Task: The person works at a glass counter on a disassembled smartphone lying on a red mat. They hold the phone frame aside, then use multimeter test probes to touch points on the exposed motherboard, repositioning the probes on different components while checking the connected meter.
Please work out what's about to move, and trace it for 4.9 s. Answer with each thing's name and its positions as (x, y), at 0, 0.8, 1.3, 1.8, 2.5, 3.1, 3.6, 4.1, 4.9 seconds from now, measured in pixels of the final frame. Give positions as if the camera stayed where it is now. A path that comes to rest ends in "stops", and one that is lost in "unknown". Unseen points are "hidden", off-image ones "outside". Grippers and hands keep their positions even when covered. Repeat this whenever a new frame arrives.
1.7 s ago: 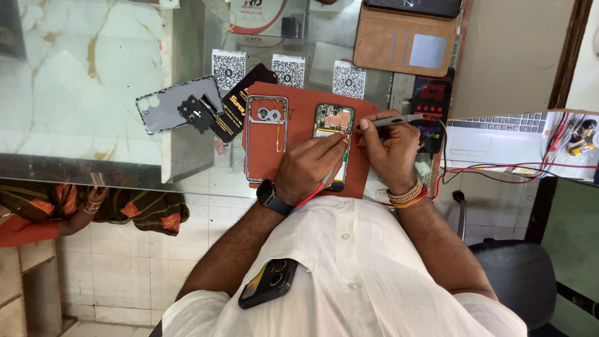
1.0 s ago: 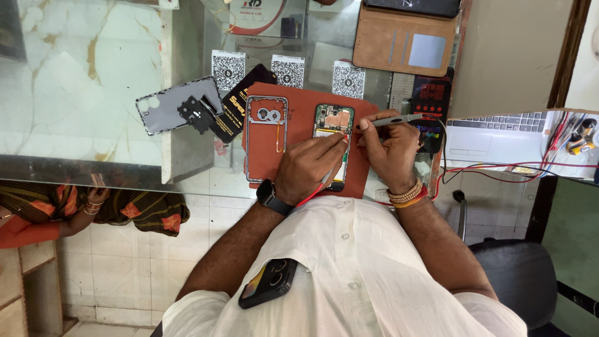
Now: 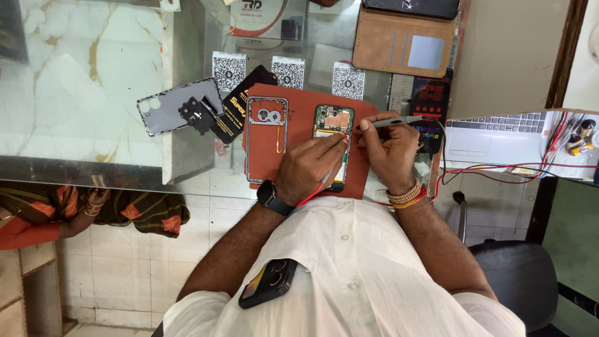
grey test probe with black lead: (387, 123) (387, 122) (383, 123) (383, 122) (384, 122) (382, 122) (382, 122) (374, 124) (367, 125)

